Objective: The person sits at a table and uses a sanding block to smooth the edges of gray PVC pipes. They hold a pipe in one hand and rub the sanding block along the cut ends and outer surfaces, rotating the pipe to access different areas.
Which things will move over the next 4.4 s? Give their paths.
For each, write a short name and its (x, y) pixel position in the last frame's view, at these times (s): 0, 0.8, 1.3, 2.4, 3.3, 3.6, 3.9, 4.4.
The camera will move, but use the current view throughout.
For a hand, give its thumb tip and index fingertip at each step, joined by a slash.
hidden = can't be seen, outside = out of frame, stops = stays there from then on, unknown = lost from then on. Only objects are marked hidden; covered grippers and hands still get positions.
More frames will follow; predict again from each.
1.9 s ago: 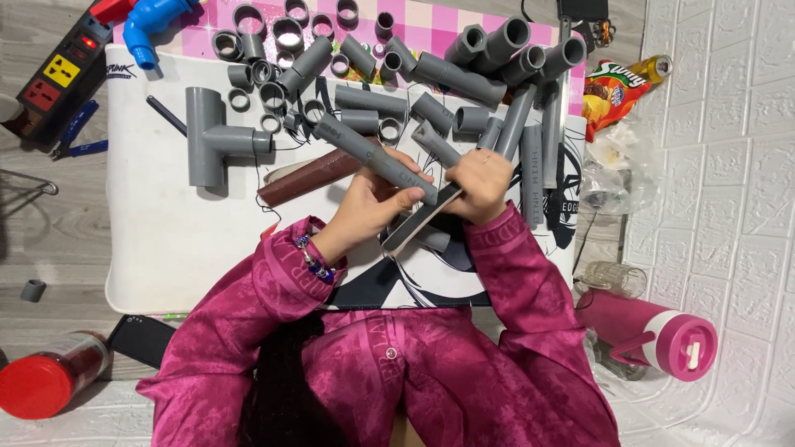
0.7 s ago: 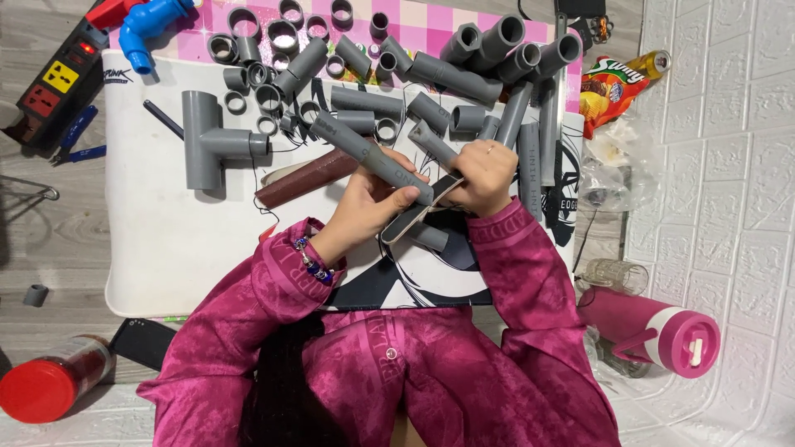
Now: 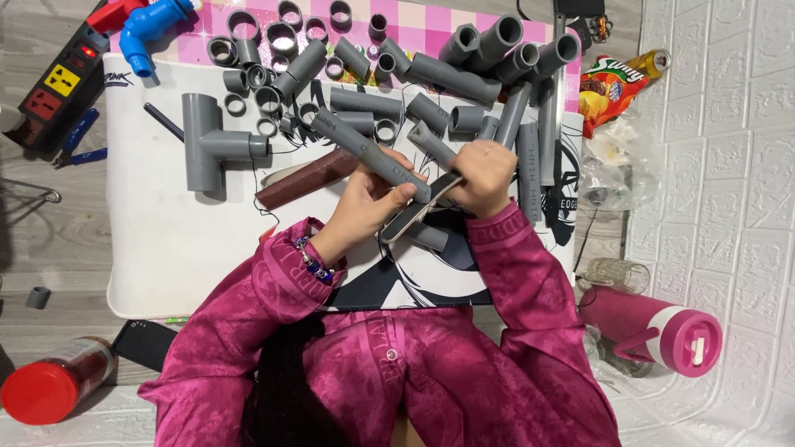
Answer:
gray PVC pipe with angled tip: (371, 155) (376, 156) (384, 160) (328, 124) (374, 131) (376, 135) (375, 137) (365, 137)
long black sanding stick: (422, 207) (427, 209) (408, 229) (543, 105) (383, 218) (373, 225) (377, 225) (400, 209)
short gray PVC pipe: (420, 233) (420, 233) (420, 233) (505, 140) (501, 122) stops
left hand: (413, 184)/(408, 165) (419, 192)/(413, 171) (426, 194)/(420, 169) (370, 138)/(362, 106) (385, 151)/(378, 111) (391, 156)/(380, 109) (392, 162)/(378, 111) (387, 162)/(356, 117)
right hand: (431, 171)/(450, 171) (439, 170)/(453, 169) (426, 183)/(439, 194) (517, 110)/(533, 125) (409, 190)/(411, 186) (403, 205)/(415, 186) (406, 206)/(420, 182) (422, 195)/(441, 176)

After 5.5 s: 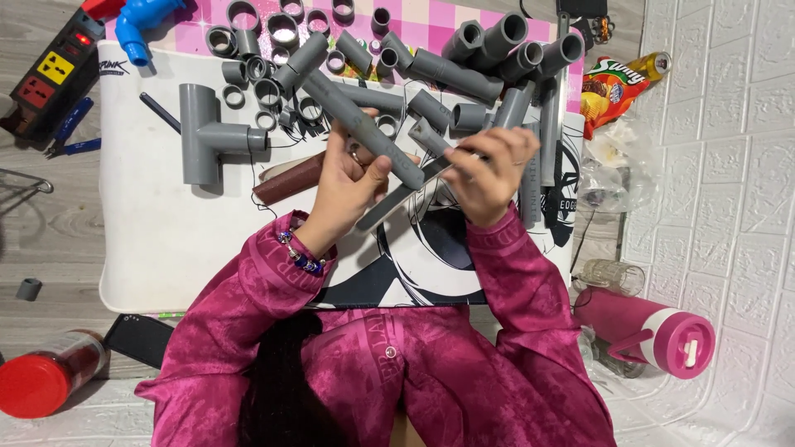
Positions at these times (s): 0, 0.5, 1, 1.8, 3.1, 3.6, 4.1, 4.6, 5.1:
gray PVC pipe with angled tip: (363, 128) (374, 139) (374, 138) (365, 119) (372, 127) (366, 121) (359, 125) (373, 131) (365, 123)
long black sanding stick: (409, 189) (410, 197) (426, 190) (444, 194) (433, 183) (541, 118) (439, 184) (530, 119) (462, 163)
left hand: (383, 155)/(366, 113) (395, 165)/(381, 112) (395, 164)/(382, 112) (385, 148)/(363, 113) (393, 154)/(371, 113) (389, 152)/(365, 107) (382, 147)/(369, 106) (397, 159)/(376, 110) (395, 154)/(369, 110)
right hand: (437, 173)/(443, 149) (435, 173)/(440, 144) (444, 170)/(452, 138) (472, 176)/(471, 155) (457, 171)/(466, 149) (535, 130)/(542, 132) (461, 169)/(469, 146) (525, 135)/(515, 138) (452, 193)/(438, 202)

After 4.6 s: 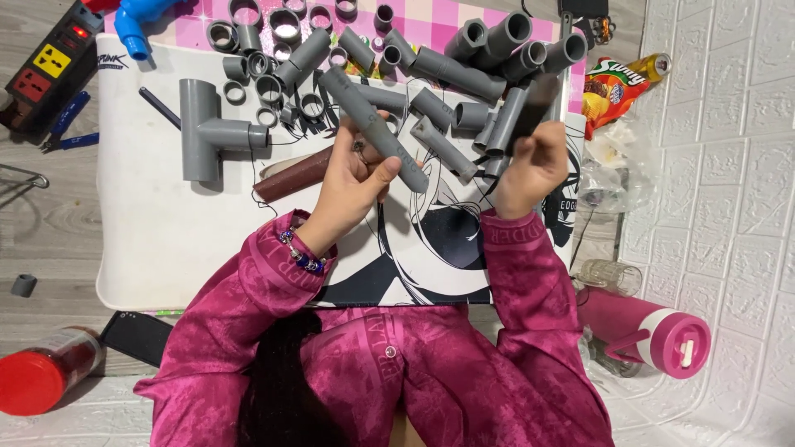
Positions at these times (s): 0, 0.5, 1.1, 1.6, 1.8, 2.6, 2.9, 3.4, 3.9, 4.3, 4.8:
gray PVC pipe with angled tip: (374, 129) (366, 121) (364, 123) (363, 117) (353, 100) (337, 114) (323, 109) (327, 129) (324, 116) (334, 134) (326, 161)
long black sanding stick: (532, 118) (463, 162) (465, 162) (470, 152) (437, 129) (406, 147) (404, 144) (383, 143) stops
left hand: (399, 157)/(378, 108) (396, 152)/(370, 108) (395, 154)/(369, 110) (394, 150)/(364, 103) (381, 131)/(352, 89) (359, 138)/(343, 104) (349, 135)/(334, 97) (344, 151)/(332, 117) (345, 140)/(336, 106) (359, 142)/(348, 119) (352, 162)/(347, 148)
right hand: (527, 134)/(516, 137) (454, 192)/(439, 201) (457, 189)/(441, 202) (461, 182)/(442, 194) (447, 148)/(444, 167) (417, 163)/(422, 180) (417, 167)/(419, 176) (404, 166)/(400, 170) stops

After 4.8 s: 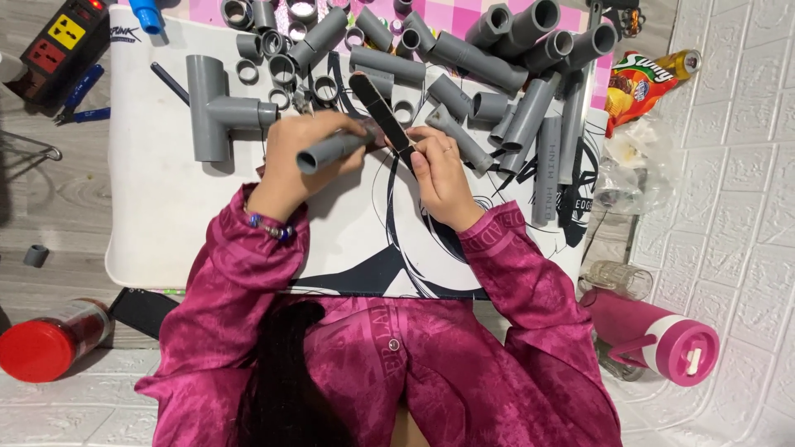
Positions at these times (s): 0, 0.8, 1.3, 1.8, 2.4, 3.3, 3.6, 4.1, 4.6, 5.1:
gray PVC pipe with angled tip: (337, 148) (341, 155) (345, 154) (340, 152) (345, 154) (344, 167) (304, 129) (323, 123) (354, 139) (349, 138)
long black sanding stick: (393, 129) (392, 130) (392, 128) (392, 129) (394, 130) (392, 130) (393, 129) (434, 135) (412, 160) (414, 165)
left hand: (364, 150)/(360, 135) (372, 148)/(364, 144) (374, 145)/(366, 140) (371, 147)/(364, 139) (374, 144)/(366, 139) (364, 158)/(360, 156) (346, 132)/(318, 84) (366, 148)/(337, 95) (395, 165)/(375, 121) (385, 172)/(372, 120)
right hand: (414, 153)/(415, 162) (414, 152)/(415, 160) (414, 152)/(415, 161) (414, 151)/(415, 160) (415, 153)/(416, 162) (415, 152)/(417, 163) (415, 157)/(413, 162) (443, 154)/(448, 144) (397, 192)/(425, 156) (400, 184)/(422, 161)

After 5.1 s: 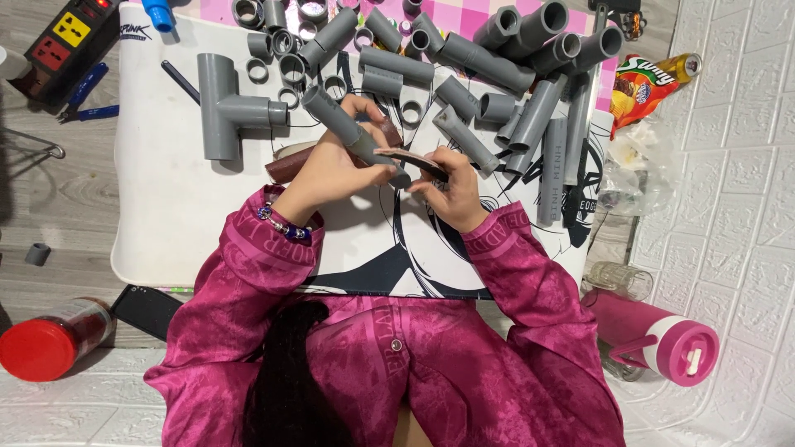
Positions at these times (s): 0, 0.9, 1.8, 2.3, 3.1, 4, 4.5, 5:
gray PVC pipe with angled tip: (355, 137) (358, 85) (378, 73) (372, 86) (380, 81) (374, 77) (376, 73) (383, 78)
long black sanding stick: (419, 164) (410, 137) (399, 126) stops
left hand: (390, 171)/(378, 119) (374, 123)/(344, 63) (377, 122)/(364, 57) (376, 125)/(365, 67) (388, 133)/(371, 71) (386, 132)/(367, 71) (378, 125)/(370, 60) (377, 133)/(374, 73)
right hand: (405, 183)/(427, 160) (421, 155)/(411, 146) stops

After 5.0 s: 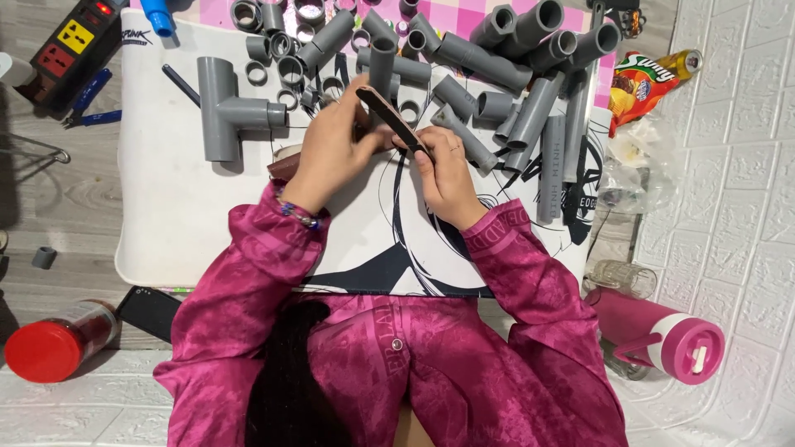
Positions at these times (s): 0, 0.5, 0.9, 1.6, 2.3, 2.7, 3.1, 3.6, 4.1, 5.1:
gray PVC pipe with angled tip: (381, 79) (385, 84) (337, 59) (346, 116) (341, 108) (348, 101) (342, 93) (349, 102) (350, 101) (353, 109)
left hand: (377, 134)/(373, 75) (387, 139)/(380, 77) (370, 103)/(332, 50) (378, 138)/(379, 121) (375, 137)/(360, 100) (373, 132)/(361, 93) (375, 123)/(363, 92) (386, 133)/(364, 113) (395, 137)/(372, 109) (389, 146)/(369, 126)

